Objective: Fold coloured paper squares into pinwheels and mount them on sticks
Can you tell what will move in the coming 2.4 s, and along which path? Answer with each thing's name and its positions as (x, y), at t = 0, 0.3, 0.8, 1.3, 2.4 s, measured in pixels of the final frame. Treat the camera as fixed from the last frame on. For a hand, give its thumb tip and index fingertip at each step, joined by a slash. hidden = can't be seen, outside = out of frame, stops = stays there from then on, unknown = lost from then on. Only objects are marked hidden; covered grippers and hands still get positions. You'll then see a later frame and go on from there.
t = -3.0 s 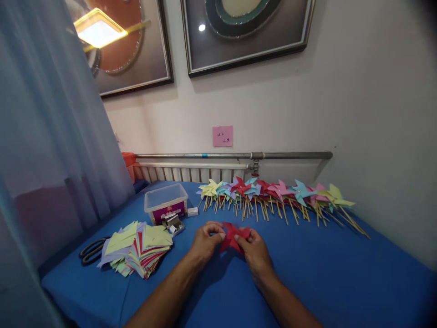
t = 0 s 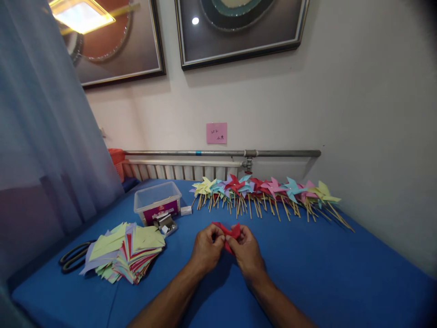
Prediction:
left hand: (222, 237)/(222, 240) (221, 237)/(221, 240) (221, 236)/(221, 238) (224, 237)/(223, 230) (225, 240)/(219, 241)
right hand: (226, 234)/(231, 229) (226, 234)/(228, 228) (224, 235)/(228, 228) (223, 234)/(227, 230) (220, 237)/(220, 235)

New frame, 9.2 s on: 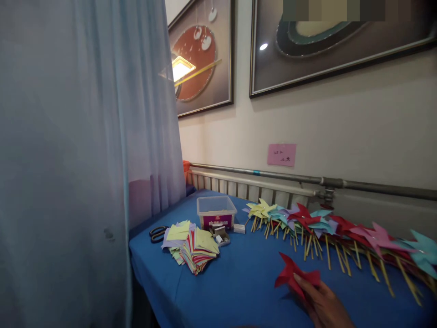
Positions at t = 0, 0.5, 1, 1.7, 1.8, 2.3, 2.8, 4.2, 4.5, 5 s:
red paper pinwheel: (295, 276) (295, 277) (295, 277) (295, 277) (292, 279) (293, 279) (295, 278) (323, 275) (332, 277) (325, 272)
thin wooden stick: hidden hidden hidden hidden hidden hidden (225, 197) (297, 273) (303, 267) (302, 277)
right hand: (290, 275)/(293, 273) (290, 274)/(295, 274) (290, 272)/(293, 272) (292, 272)/(291, 272) (292, 273)/(291, 272) (291, 272)/(290, 273) (293, 272)/(294, 272) (324, 269)/(326, 269) (333, 271)/(329, 267) (321, 268)/(323, 268)

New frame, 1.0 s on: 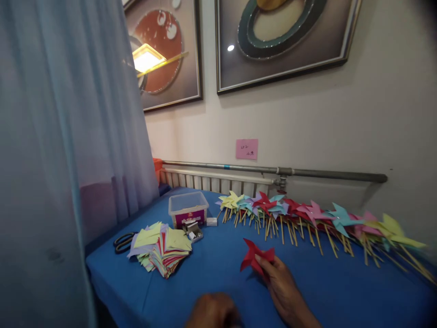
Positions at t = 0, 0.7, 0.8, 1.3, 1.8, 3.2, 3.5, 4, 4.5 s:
red paper pinwheel: (256, 257) (256, 257) (254, 259) (255, 259) (257, 257) (276, 250) (282, 250) (278, 247) (274, 247)
thin wooden stick: hidden hidden hidden hidden (196, 192) (258, 253) (262, 247) (262, 255) (258, 254)
left hand: (238, 327)/outside (220, 251)/(223, 253) (208, 230)/(211, 235) (196, 206)/(192, 206) (196, 195)/(194, 195) (251, 254)/(256, 263) (248, 249)/(255, 256) (253, 260)/(259, 271) (251, 258)/(258, 265)
right hand: (252, 254)/(255, 252) (254, 253)/(254, 253) (254, 254)/(254, 253) (254, 253)/(253, 254) (255, 253)/(256, 253) (277, 245)/(279, 244) (282, 246)/(281, 243) (275, 244)/(277, 244) (274, 246)/(278, 248)

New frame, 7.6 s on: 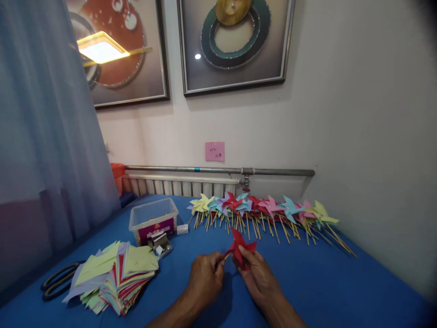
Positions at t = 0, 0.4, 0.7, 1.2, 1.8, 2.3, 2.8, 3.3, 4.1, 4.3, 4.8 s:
red paper pinwheel: (240, 246) (240, 246) (240, 247) (240, 247) (239, 247) (247, 244) (232, 226) (234, 225) (235, 225) stops
thin wooden stick: (226, 258) (226, 257) (227, 257) (227, 258) (228, 259) (233, 260) (223, 246) (223, 247) stops
left hand: (219, 262)/(226, 267) (219, 262)/(226, 268) (219, 263)/(226, 268) (220, 266)/(226, 270) (221, 265)/(226, 272) (221, 269)/(224, 273) (213, 258)/(217, 263) stops
right hand: (238, 245)/(241, 246) (238, 245)/(240, 245) (238, 244)/(240, 246) (237, 245)/(240, 245) (237, 244)/(241, 248) (244, 240)/(252, 244) (245, 239)/(245, 236) (248, 237)/(248, 236) (251, 237)/(249, 233) (250, 239)/(248, 228) (238, 245)/(237, 243)

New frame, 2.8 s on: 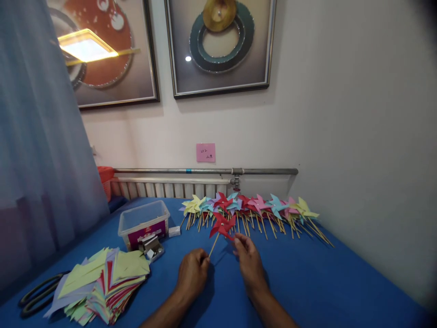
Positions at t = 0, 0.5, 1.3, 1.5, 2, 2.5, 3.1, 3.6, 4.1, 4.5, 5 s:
red paper pinwheel: (223, 225) (223, 224) (225, 224) (227, 227) (227, 227) (225, 226) (219, 222) (229, 224) (223, 216) (232, 210) (308, 202)
thin wooden stick: (214, 245) (214, 246) (215, 247) (216, 250) (215, 248) (215, 248) (211, 243) (222, 245) (219, 241) (234, 236) (317, 224)
left hand: (205, 258)/(209, 262) (206, 258)/(210, 264) (206, 259)/(210, 264) (207, 260)/(211, 266) (207, 258)/(210, 264) (206, 258)/(209, 264) (205, 257)/(207, 262) (214, 262)/(215, 269) (213, 262)/(213, 271) (217, 266)/(216, 276) (218, 272)/(218, 280)
right hand: (234, 237)/(235, 234) (237, 235)/(237, 234) (239, 235)/(238, 231) (239, 237)/(237, 227) (228, 243)/(226, 242) (237, 237)/(234, 235) (216, 254)/(217, 264) (217, 254)/(217, 261) (217, 257)/(216, 263) (237, 251)/(234, 255) (322, 234)/(316, 238)

